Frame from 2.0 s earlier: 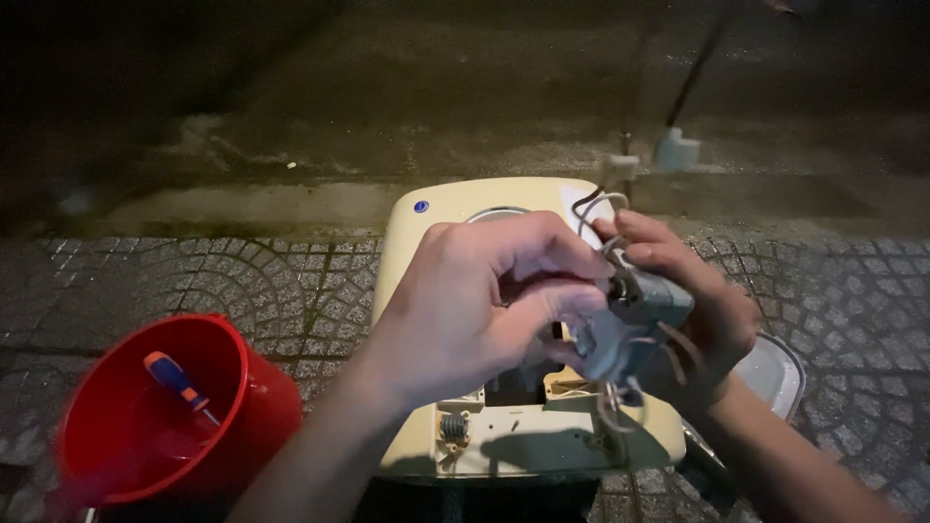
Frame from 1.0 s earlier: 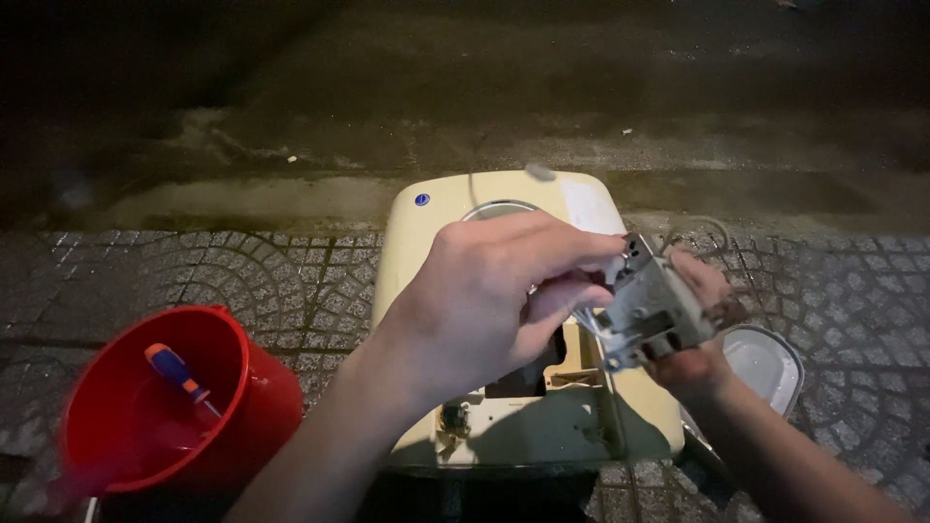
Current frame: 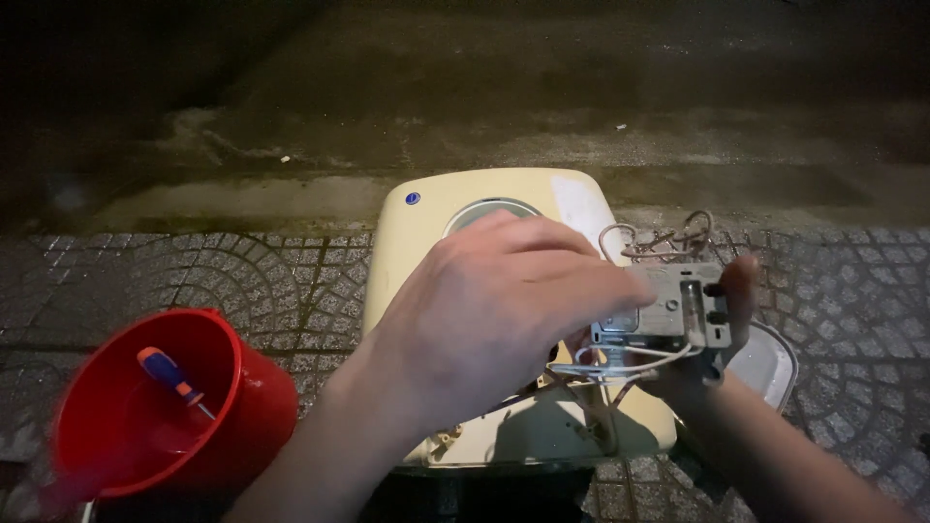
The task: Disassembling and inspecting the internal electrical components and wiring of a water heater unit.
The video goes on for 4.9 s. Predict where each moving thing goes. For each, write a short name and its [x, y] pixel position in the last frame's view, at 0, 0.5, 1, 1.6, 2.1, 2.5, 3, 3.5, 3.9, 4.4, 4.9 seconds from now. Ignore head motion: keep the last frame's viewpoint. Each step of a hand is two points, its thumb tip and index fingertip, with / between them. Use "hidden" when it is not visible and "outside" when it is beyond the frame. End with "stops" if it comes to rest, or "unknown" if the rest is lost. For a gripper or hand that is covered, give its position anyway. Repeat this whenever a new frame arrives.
gray metal thermostat with wires and capillary tube: [666, 308] [648, 279] [573, 284] [542, 279] [537, 342] [590, 377] [594, 354] [596, 369] [567, 320] [580, 345] [612, 337]
left hand: [595, 321]/[642, 291] [626, 313]/[622, 314] [544, 261]/[556, 257] [528, 228]/[526, 214] [573, 283]/[577, 240] [622, 311]/[621, 274] [595, 284]/[594, 284] [593, 286]/[590, 284] [568, 251]/[571, 238] [576, 278]/[603, 262] [613, 289]/[612, 262]
right hand: [665, 322]/[684, 274] [713, 265]/[664, 313] [586, 240]/[542, 264] [564, 250]/[612, 194] [613, 290]/[611, 263] [669, 282]/[656, 254] [650, 264]/[623, 230] [622, 284]/[604, 274] [586, 251]/[565, 259] [636, 247]/[611, 252] [669, 279]/[645, 257]

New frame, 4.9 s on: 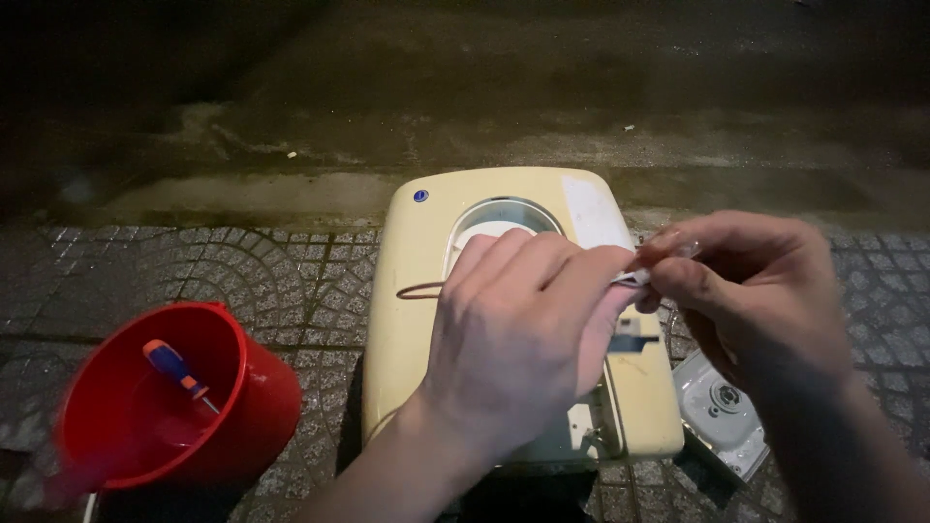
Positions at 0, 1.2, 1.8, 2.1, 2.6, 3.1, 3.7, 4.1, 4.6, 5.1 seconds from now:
gray metal thermostat with wires and capillary tube: [622, 337] [628, 438] [644, 491] [670, 475] [624, 486] [559, 372] [581, 470] [570, 486] [544, 505] [546, 507]
left hand: [624, 288]/[623, 260] [648, 376]/[659, 363] [690, 406]/[693, 385] [683, 406]/[685, 392] [671, 404]/[670, 401] [574, 284]/[533, 304] [628, 343]/[579, 384] [637, 369]/[589, 402] [639, 392]/[587, 435] [638, 372]/[556, 431]
right hand: [681, 278]/[657, 256] [717, 335]/[730, 395] [760, 391]/[705, 392] [733, 423]/[705, 411] [722, 421]/[694, 397] [587, 256]/[587, 302] [642, 340]/[636, 340] [649, 383]/[663, 360] [668, 408]/[690, 368] [637, 419]/[672, 382]

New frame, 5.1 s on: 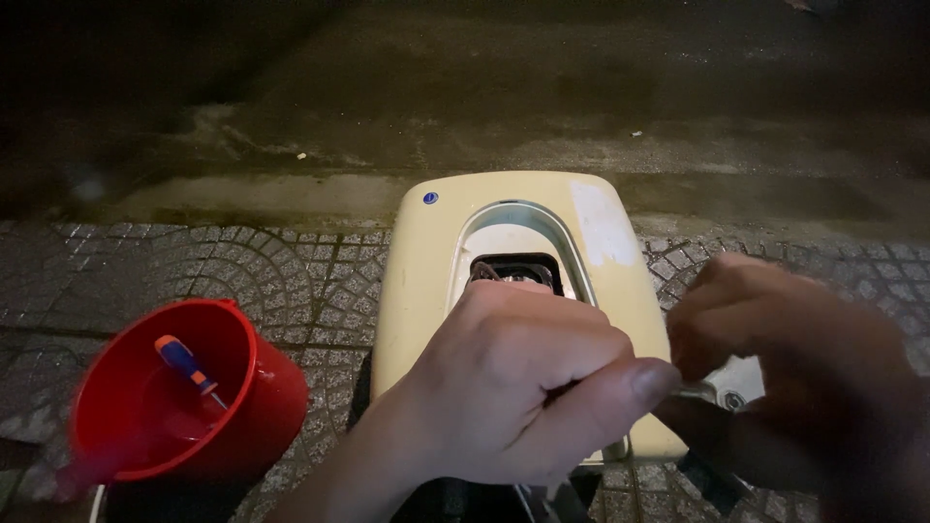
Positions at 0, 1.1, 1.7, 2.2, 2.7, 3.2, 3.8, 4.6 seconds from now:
gray metal thermostat with wires and capillary tube: [555, 504] [575, 470] [599, 364] [602, 324] [614, 327] [536, 280] [630, 261] [609, 285]
left hand: [650, 372]/[568, 429] [601, 301]/[555, 379] [613, 291]/[603, 259] [534, 226]/[524, 237] [505, 197]/[491, 205] [511, 212]/[494, 220] [515, 258]/[545, 305] [581, 321]/[575, 245]
right hand: [644, 422]/[680, 384] [652, 391]/[718, 297] [589, 402]/[552, 345] [629, 322]/[599, 274] [652, 269]/[631, 230] [640, 245]/[548, 274] [671, 288]/[628, 190] [640, 296]/[610, 241]

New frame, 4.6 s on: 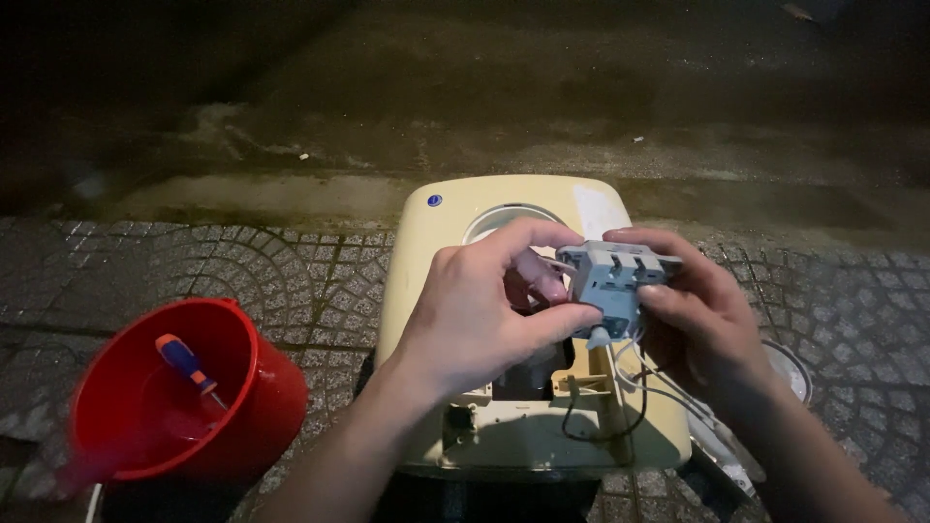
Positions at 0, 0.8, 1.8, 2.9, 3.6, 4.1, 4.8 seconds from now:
gray metal thermostat with wires and capillary tube: [610, 286] [606, 305] [596, 319] [517, 358] [539, 353] [564, 375] [567, 407]
left hand: [583, 322]/[577, 246] [537, 278]/[553, 214] [582, 280]/[612, 180] [550, 268]/[547, 275] [559, 265]/[558, 271] [581, 269]/[579, 280] [617, 245]/[629, 257]
right hand: [642, 297]/[612, 242] [632, 325]/[640, 266] [615, 248]/[603, 214] [551, 288]/[564, 283] [570, 278]/[571, 274] [578, 267]/[586, 273] [657, 245]/[673, 234]

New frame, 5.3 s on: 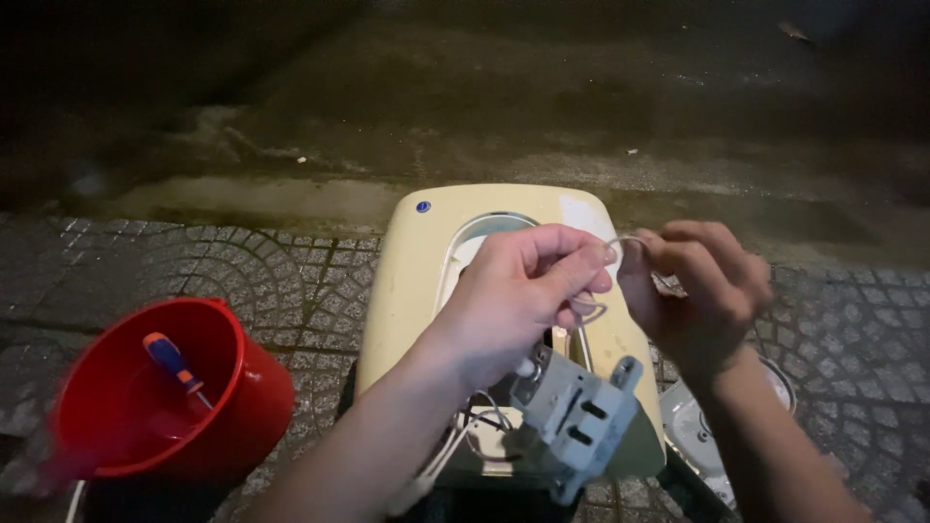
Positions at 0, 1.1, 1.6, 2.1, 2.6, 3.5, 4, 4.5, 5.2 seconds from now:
gray metal thermostat with wires and capillary tube: [578, 421] [545, 366] [501, 381] [490, 348] [472, 347] [452, 343] [445, 350] [408, 331] [397, 331]
left hand: [595, 257]/[613, 266] [566, 252]/[574, 240] [574, 243]/[583, 239] [523, 226]/[531, 216] [555, 260]/[547, 262] [520, 268]/[509, 272] [514, 263]/[503, 274] [546, 276]/[533, 273] [528, 287]/[516, 293]
right hand: [635, 238]/[645, 254] [597, 230]/[599, 219] [666, 278]/[651, 274] [590, 264]/[582, 273] [581, 289]/[590, 291] [548, 313]/[563, 314] [565, 294]/[564, 302] [578, 299]/[580, 290] [573, 275]/[564, 266]

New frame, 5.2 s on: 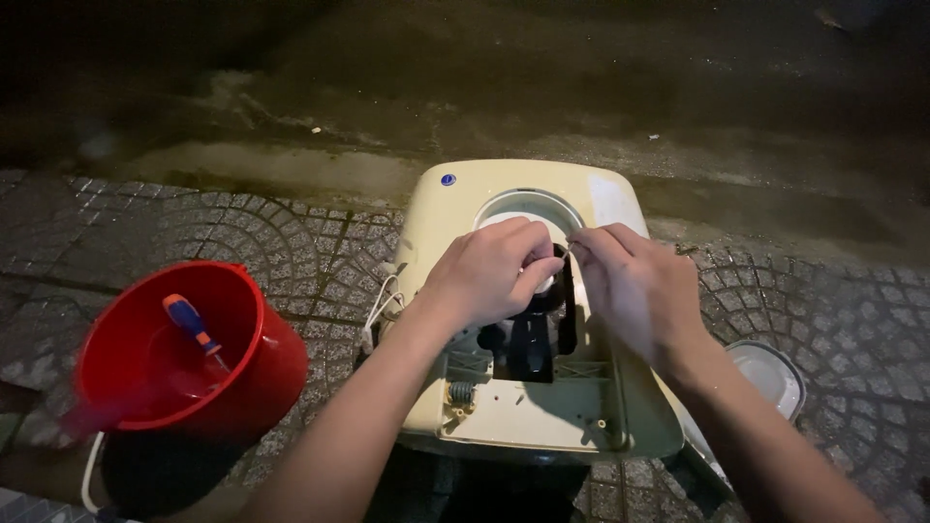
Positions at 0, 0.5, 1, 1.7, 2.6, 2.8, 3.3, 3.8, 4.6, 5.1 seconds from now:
gray metal thermostat with wires and capillary tube: [414, 298] [433, 298] [438, 297] [433, 297] [432, 296] [430, 296] [433, 297] [446, 298] [445, 278] [437, 272]
left hand: [549, 261]/[535, 266] [571, 277]/[559, 282] [576, 312]/[558, 309] [569, 300]/[553, 301] [559, 282]/[551, 264] [559, 289]/[551, 266] [568, 281]/[540, 260] [577, 281]/[558, 275] [560, 280]/[565, 261] [542, 290]/[532, 258]
right hand: [593, 253]/[585, 243] [603, 261]/[603, 297] [603, 314]/[628, 326] [606, 301]/[609, 317] [587, 267]/[586, 274] [581, 265]/[578, 275] [580, 254]/[579, 264] [616, 239]/[616, 248] [649, 218]/[647, 223] [650, 223]/[639, 222]

